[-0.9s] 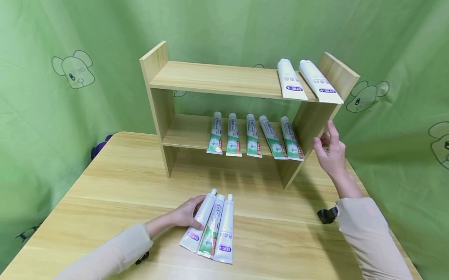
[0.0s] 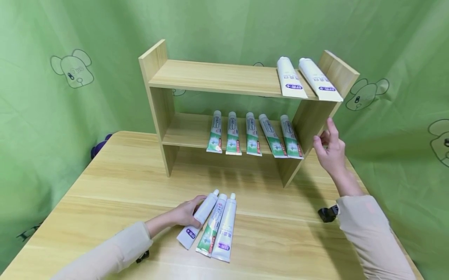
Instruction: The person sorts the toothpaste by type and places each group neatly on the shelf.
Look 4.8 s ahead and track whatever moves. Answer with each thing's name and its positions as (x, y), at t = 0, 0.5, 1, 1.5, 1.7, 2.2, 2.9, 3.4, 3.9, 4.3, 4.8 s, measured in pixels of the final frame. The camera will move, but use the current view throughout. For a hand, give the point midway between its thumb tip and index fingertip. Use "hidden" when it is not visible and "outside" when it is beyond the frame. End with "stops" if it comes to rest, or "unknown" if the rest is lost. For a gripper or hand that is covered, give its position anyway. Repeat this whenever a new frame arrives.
white toothpaste tube with purple logo: (197, 221) (197, 218) (198, 212) (199, 208) (200, 207) (207, 197) (214, 166) (223, 135) (234, 106) (239, 97) (246, 87)
left hand: (216, 211) (215, 209) (214, 203) (217, 199) (218, 198) (224, 188) (230, 157) (238, 125) (250, 96) (255, 87) (263, 80)

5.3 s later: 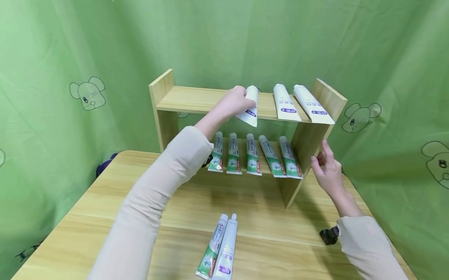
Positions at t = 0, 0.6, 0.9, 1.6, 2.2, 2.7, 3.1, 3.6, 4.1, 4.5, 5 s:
white toothpaste tube with purple logo: (249, 107) (251, 107) (252, 106) (255, 102) stops
left hand: (262, 105) (261, 110) (262, 113) (266, 115) (268, 112) (256, 112) (244, 132) (232, 162) (227, 177) (227, 190) (229, 213)

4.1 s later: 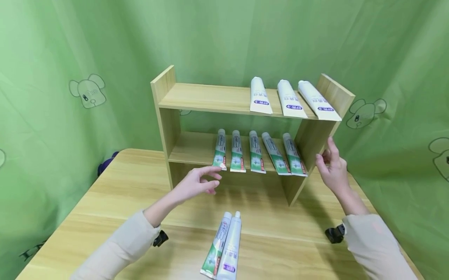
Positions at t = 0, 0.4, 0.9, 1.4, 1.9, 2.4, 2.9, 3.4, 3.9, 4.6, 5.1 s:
green and white toothpaste tube: (217, 246) (217, 246) (217, 246) (217, 246) (217, 246) (217, 244) (215, 243) (210, 240) (205, 220) (198, 193) (195, 177)
left hand: (231, 176) (231, 188) (232, 212) (230, 221) (229, 234) (231, 239) (229, 240) (225, 236) (220, 217) (213, 188) (210, 173)

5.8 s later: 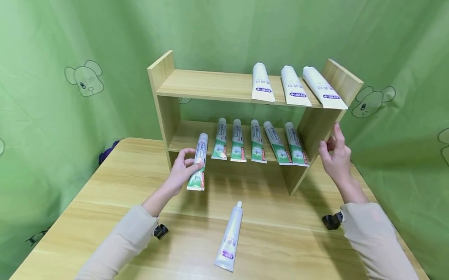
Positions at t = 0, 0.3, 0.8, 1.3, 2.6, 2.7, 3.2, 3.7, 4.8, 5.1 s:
green and white toothpaste tube: (199, 163) (198, 158) (202, 149) (202, 147) (204, 138) stops
left hand: (210, 158) (211, 158) (207, 159) (212, 156) (211, 152) (211, 152) (211, 152) (213, 159) (234, 212) (238, 218)

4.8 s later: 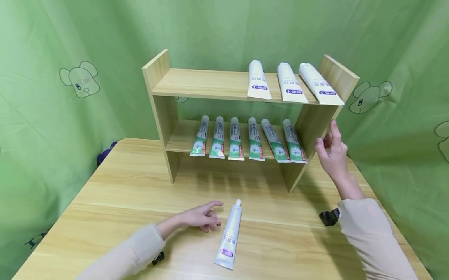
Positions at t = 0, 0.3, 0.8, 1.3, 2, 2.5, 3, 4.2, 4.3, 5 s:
white toothpaste tube with purple logo: (229, 236) (229, 236) (230, 237) (229, 236) (227, 235) (229, 238) (234, 228) (217, 145) (216, 140) (218, 119)
left hand: (233, 211) (237, 216) (243, 226) (243, 230) (240, 229) (244, 230) (246, 221) (225, 144) (224, 138) (231, 118)

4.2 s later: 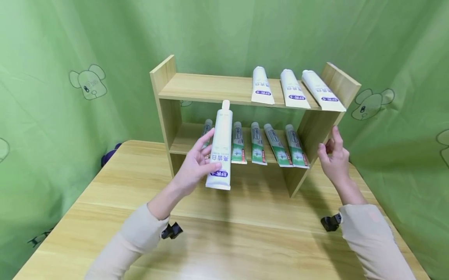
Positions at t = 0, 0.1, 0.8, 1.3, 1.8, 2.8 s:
white toothpaste tube with purple logo: (221, 148) (220, 143) (222, 122) (226, 111) (226, 104) (228, 87)
left hand: (229, 147) (227, 141) (235, 122) (236, 117) (240, 106) (247, 89)

